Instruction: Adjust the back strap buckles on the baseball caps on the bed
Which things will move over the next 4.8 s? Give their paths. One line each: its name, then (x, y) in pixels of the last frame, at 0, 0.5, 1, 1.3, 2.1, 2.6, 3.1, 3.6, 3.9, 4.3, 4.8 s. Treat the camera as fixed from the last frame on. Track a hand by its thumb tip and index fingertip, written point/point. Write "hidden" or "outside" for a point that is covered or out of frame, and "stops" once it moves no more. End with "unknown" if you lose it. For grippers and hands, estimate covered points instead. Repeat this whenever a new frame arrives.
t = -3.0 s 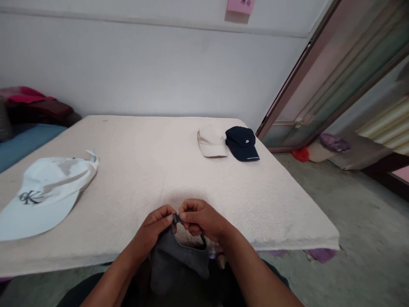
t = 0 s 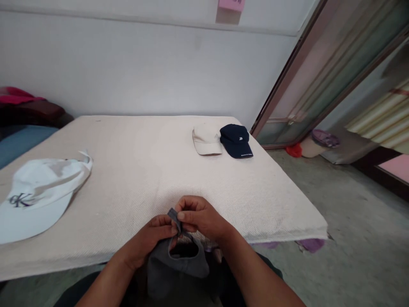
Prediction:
gray "Always" baseball cap: (176, 269) (179, 266) (178, 264) (177, 263) (177, 261) stops
left hand: (179, 229)/(178, 237) (177, 225)/(182, 222) (176, 221)/(176, 222) (175, 221)/(174, 222) (180, 225)/(180, 225) (181, 224)/(180, 227) (180, 222)/(181, 221) stops
right hand: (178, 217)/(178, 218) (181, 206)/(184, 209) (181, 213)/(181, 208) (181, 212)/(183, 213) (187, 216)/(183, 218) (185, 221)/(181, 222) (184, 221)/(181, 218) (188, 214)/(184, 212) (188, 215)/(183, 214) (185, 217)/(182, 216) (184, 217)/(183, 217)

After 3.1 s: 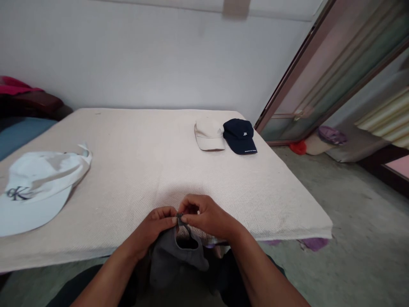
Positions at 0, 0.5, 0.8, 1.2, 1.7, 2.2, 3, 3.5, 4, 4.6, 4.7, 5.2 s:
left hand: (180, 219)/(182, 218) (182, 221)/(182, 222) (182, 222)/(181, 223) (182, 221)/(181, 223) (180, 219)/(180, 221) (181, 217)/(179, 220) (181, 215)/(180, 219) (182, 216)/(181, 216) (183, 216)/(181, 218) (183, 211)/(175, 211) (183, 212)/(177, 213) (180, 212)/(179, 213)
right hand: (185, 218)/(181, 216) (189, 211)/(185, 209) (189, 213)/(184, 211) (185, 214)/(183, 214) (185, 214)/(184, 215) (183, 210)/(185, 213) stops

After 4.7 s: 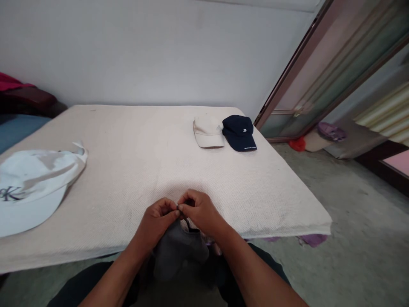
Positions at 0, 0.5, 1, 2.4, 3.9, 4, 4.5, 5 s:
left hand: (182, 210)/(175, 211) (179, 211)/(177, 212) (179, 213)/(175, 214) (171, 216)/(171, 217) (174, 210)/(170, 211) (175, 210)/(170, 213) (173, 213)/(170, 215) (177, 209)/(177, 216)
right hand: (183, 207)/(180, 207) (180, 208)/(179, 208) (183, 213)/(175, 208) (181, 219)/(173, 213) stops

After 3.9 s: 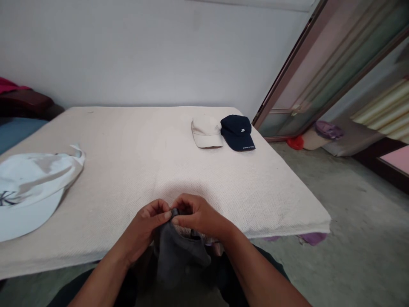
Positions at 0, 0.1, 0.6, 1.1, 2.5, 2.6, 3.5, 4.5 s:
gray "Always" baseball cap: (182, 255) (182, 255) (183, 254) (180, 255) (175, 251) (176, 251) (174, 247) (141, 208)
left hand: (172, 212)/(168, 214) (173, 212)/(169, 215) (171, 215)/(168, 217) (175, 211)/(176, 218) (158, 202)/(160, 206) (160, 206)/(166, 208) (149, 240)/(152, 234) (102, 180)/(106, 177)
right hand: (175, 221)/(174, 212) (176, 222)/(173, 213) (177, 223)/(175, 215) (178, 221)/(174, 213) (190, 195)/(188, 191) (192, 191)/(191, 188) (185, 195)/(185, 192) (183, 210)/(174, 202)

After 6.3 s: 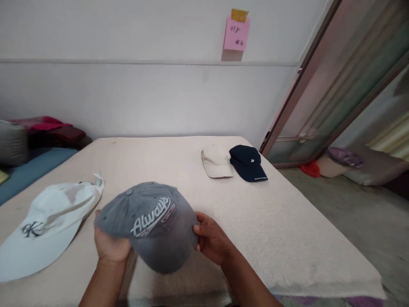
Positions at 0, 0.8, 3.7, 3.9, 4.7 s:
gray "Always" baseball cap: (151, 224) (170, 204) (172, 227) (175, 212) (190, 160)
right hand: (194, 229)/(186, 219) (206, 207)/(200, 201) (207, 221)/(196, 211) (203, 205)/(196, 200) (204, 165)/(202, 167)

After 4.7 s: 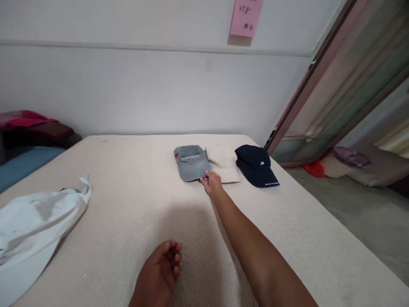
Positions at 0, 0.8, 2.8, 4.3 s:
white CK baseball cap: (29, 237) (29, 237) (25, 226) outside
left hand: (173, 245)/(174, 244) (160, 286)/(160, 291) outside unknown
right hand: (207, 168)/(205, 169) (201, 221)/(203, 217) (196, 247)/(191, 246) unknown

